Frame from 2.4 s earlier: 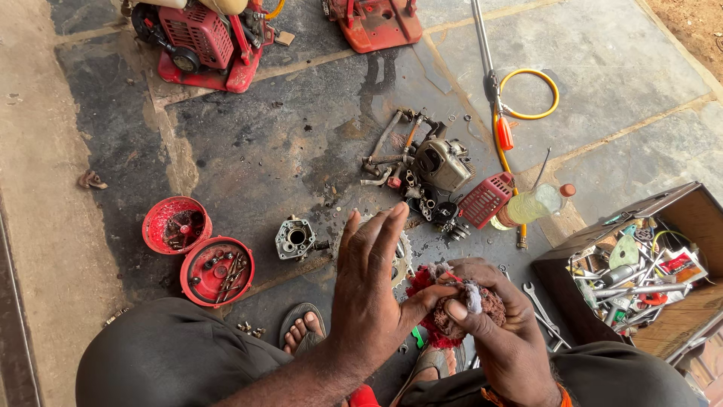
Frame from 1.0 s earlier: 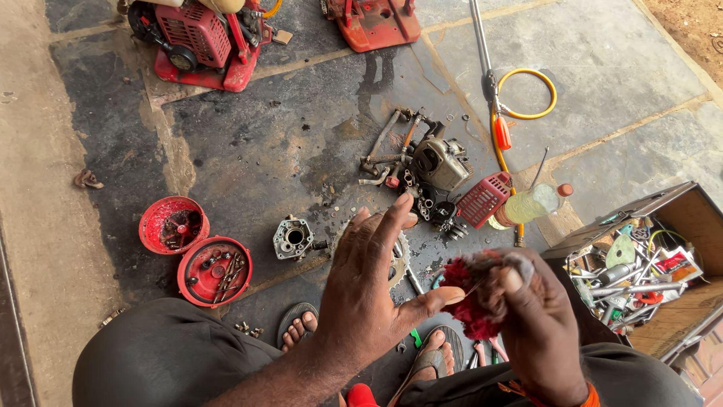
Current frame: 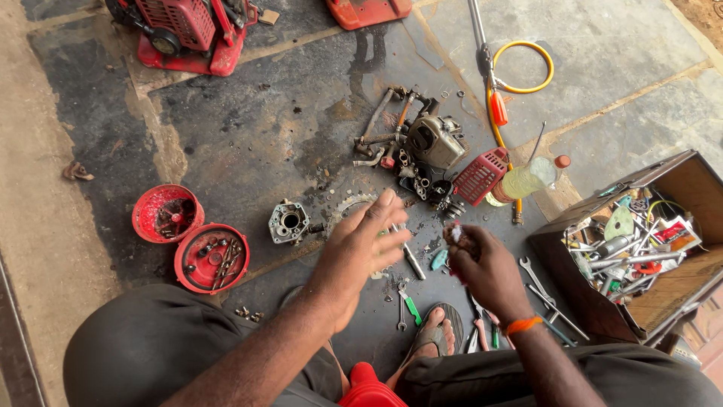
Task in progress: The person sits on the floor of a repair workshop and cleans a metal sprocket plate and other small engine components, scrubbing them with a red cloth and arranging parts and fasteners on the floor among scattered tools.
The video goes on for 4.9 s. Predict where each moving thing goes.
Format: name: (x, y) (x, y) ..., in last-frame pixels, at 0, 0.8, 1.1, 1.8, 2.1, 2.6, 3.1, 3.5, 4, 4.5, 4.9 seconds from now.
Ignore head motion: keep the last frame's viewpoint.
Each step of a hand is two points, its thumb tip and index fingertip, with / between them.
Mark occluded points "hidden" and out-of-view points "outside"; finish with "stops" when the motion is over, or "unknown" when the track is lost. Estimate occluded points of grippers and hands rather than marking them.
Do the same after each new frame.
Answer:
red cloth rag: (454, 243) (466, 278) stops
green utility knife: (411, 309) (411, 309) (394, 291) (429, 246) (412, 235) (413, 241) (414, 242) (415, 239) (415, 230) (419, 226) (407, 271)
left hand: (379, 206)/(393, 211) (387, 258)/(337, 195) (394, 264)/(350, 200) (381, 265)/(377, 202) (388, 262)/(361, 202) (389, 264)/(369, 204) (388, 266)/(367, 203) (385, 266)/(364, 204) (416, 248)/(361, 162) (413, 239)/(368, 161) (394, 270)/(367, 201)
right hand: (454, 253)/(455, 235) (397, 299)/(401, 285) (395, 295)/(402, 285) (427, 230)/(420, 233) (408, 223)/(404, 226) (412, 224)/(408, 231) (409, 225)/(406, 232) (408, 224)/(405, 232) (408, 221)/(406, 228) (398, 226)/(406, 223) (398, 247)/(408, 265)

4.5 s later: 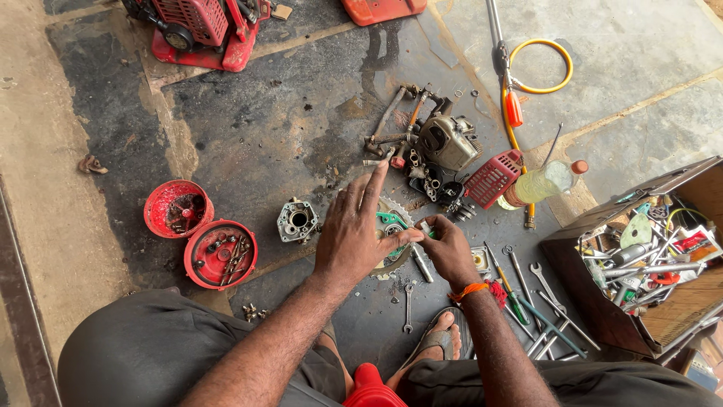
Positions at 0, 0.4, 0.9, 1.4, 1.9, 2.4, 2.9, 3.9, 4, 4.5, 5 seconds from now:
green utility knife: (428, 231) (416, 272) (401, 320) stops
metal engine cover with shaft: (392, 232) (392, 236) (389, 235) (392, 234) (401, 237) (387, 224) (404, 231) (392, 244) (393, 246) (397, 245) (401, 246)
torn green gasket piece: hidden hidden hidden hidden hidden hidden hidden (425, 258) (429, 256) (428, 279) (422, 288)
left hand: (422, 244)/(378, 163) (401, 273)/(376, 202) (372, 226)/(367, 221) (385, 222)/(383, 226) (391, 209)/(402, 231) (376, 191)/(395, 218) (399, 203)/(393, 209) (381, 223)/(390, 256) (381, 227)/(393, 258) (395, 211)/(400, 243) (398, 211)/(399, 236)
right hand: (406, 228)/(415, 225) (406, 250)/(416, 267) (409, 251)/(419, 251) (396, 265)/(396, 250) (399, 258)/(406, 252) (401, 267)/(412, 251) (403, 255)/(403, 269) (447, 254)/(456, 252) (452, 252)/(462, 251) (434, 260)/(417, 261) (412, 264)/(412, 259)

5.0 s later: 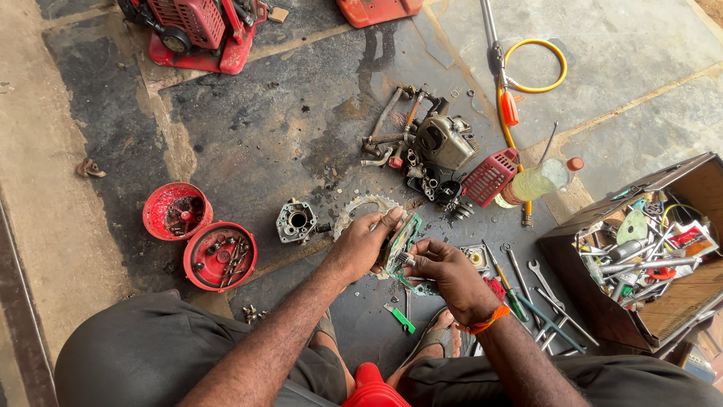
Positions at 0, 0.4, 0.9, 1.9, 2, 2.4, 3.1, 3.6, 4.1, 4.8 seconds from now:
metal engine cover with shaft: (400, 244) (400, 241) (399, 234) (406, 236) (406, 235) (409, 236) (398, 231) (409, 229) (405, 229) (380, 214)
pink-handled pliers: (496, 333) (496, 333) (496, 333) (496, 333) (496, 333) (496, 333) (496, 333) (496, 333) (493, 345) (526, 253)
torn green gasket piece: (421, 286) (430, 287) (439, 270) (438, 280) (439, 279) (439, 281) (423, 271) (449, 275) (445, 276) (428, 263)
left hand: (397, 210)/(398, 235) (399, 212)/(399, 236) (390, 200)/(400, 233) (394, 202)/(409, 229) (395, 202)/(409, 231) (397, 202)/(411, 229) (389, 200)/(390, 219) (392, 201)/(404, 216) (410, 191)/(409, 206) (381, 171)/(391, 190)
right hand: (411, 263)/(411, 257) (413, 254)/(413, 253) (427, 240)/(421, 247) (432, 235)/(422, 250) (431, 236)/(423, 249) (433, 236)/(424, 247) (498, 229)/(507, 229) (453, 281)/(468, 267) (459, 329)/(482, 336) (537, 265)/(504, 254)

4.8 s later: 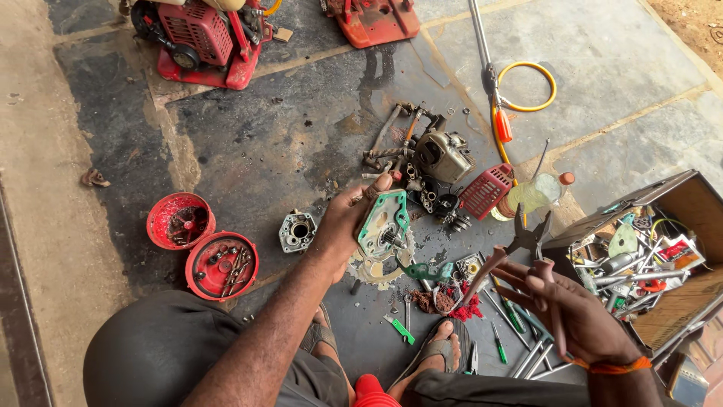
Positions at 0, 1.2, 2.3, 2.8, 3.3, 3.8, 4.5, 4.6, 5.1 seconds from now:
metal engine cover with shaft: (383, 224) (384, 236) (373, 220) (372, 226) (394, 246) (399, 258) (387, 253) (387, 251) (397, 260)
pink-handled pliers: (524, 260) (431, 297) (439, 320) (467, 329) hidden hidden (477, 337) stops
torn green gasket piece: (429, 271) (385, 265) (396, 257) (402, 264) (432, 297) (422, 277) (453, 260) (420, 295) (352, 287)
left hand: (386, 182)/(393, 201) (400, 203)/(384, 214) (377, 181)/(366, 206) (371, 182)/(373, 212) (395, 208)/(400, 235) (406, 220)/(401, 247) (390, 215)/(397, 237) (389, 214)/(398, 235) (399, 219)/(407, 247)
right hand: (534, 274)/(501, 264) (439, 302)/(422, 308) (419, 331)/(435, 341) (465, 338)/(478, 347) (432, 260)/(417, 259) (416, 268)/(414, 276) (443, 260)/(435, 265) (437, 271)/(434, 274) (421, 260)/(418, 260)

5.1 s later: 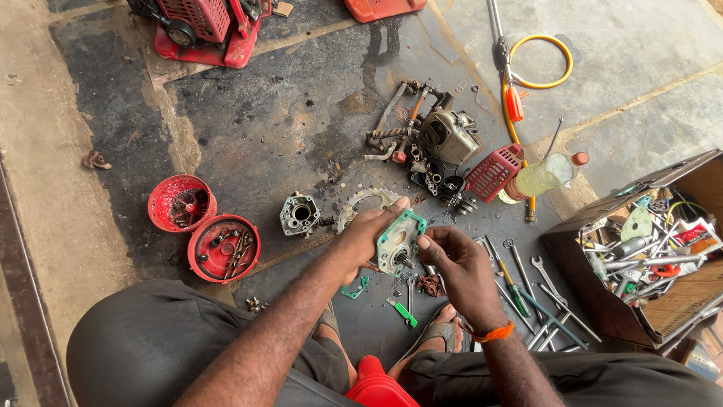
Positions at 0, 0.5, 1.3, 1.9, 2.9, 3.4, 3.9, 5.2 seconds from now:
metal engine cover with shaft: (399, 243) (411, 253) (416, 252) (419, 254) (419, 252) (415, 256) (408, 255) (407, 255)
left hand: (401, 201)/(410, 230) (417, 216)/(402, 243) (419, 215)/(406, 241) (420, 221)/(406, 247) (428, 217)/(406, 240) (422, 220)/(403, 244) (419, 217)/(411, 252) (411, 216)/(412, 252)
right hand: (423, 244)/(421, 243) (427, 246)/(426, 248) (433, 245)/(434, 246) (431, 249)/(436, 230) (433, 247)/(440, 233) (431, 251)/(433, 253) (433, 257)/(435, 260) (423, 245)/(429, 233)

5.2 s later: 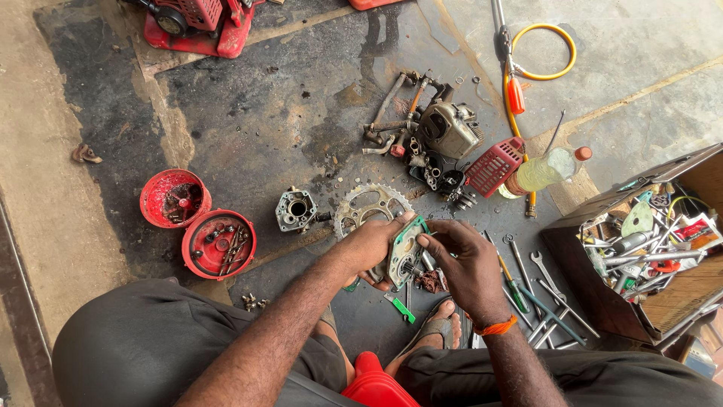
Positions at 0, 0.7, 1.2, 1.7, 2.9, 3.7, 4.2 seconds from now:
metal engine cover with shaft: (406, 252) (404, 261) (403, 264) (403, 262) (392, 239) (419, 253) (415, 251)
left hand: (409, 213)/(410, 249) (409, 227)/(400, 275) (406, 225)/(391, 265) (410, 228)/(402, 274) (388, 211)/(400, 232) (420, 221)/(397, 234) (416, 217)/(396, 235)
right hand: (422, 243)/(427, 230) (425, 250)/(427, 237) (431, 255)/(433, 246) (427, 253)/(426, 241) (421, 266)/(425, 266) (429, 237)/(424, 232) (432, 234)/(419, 228)

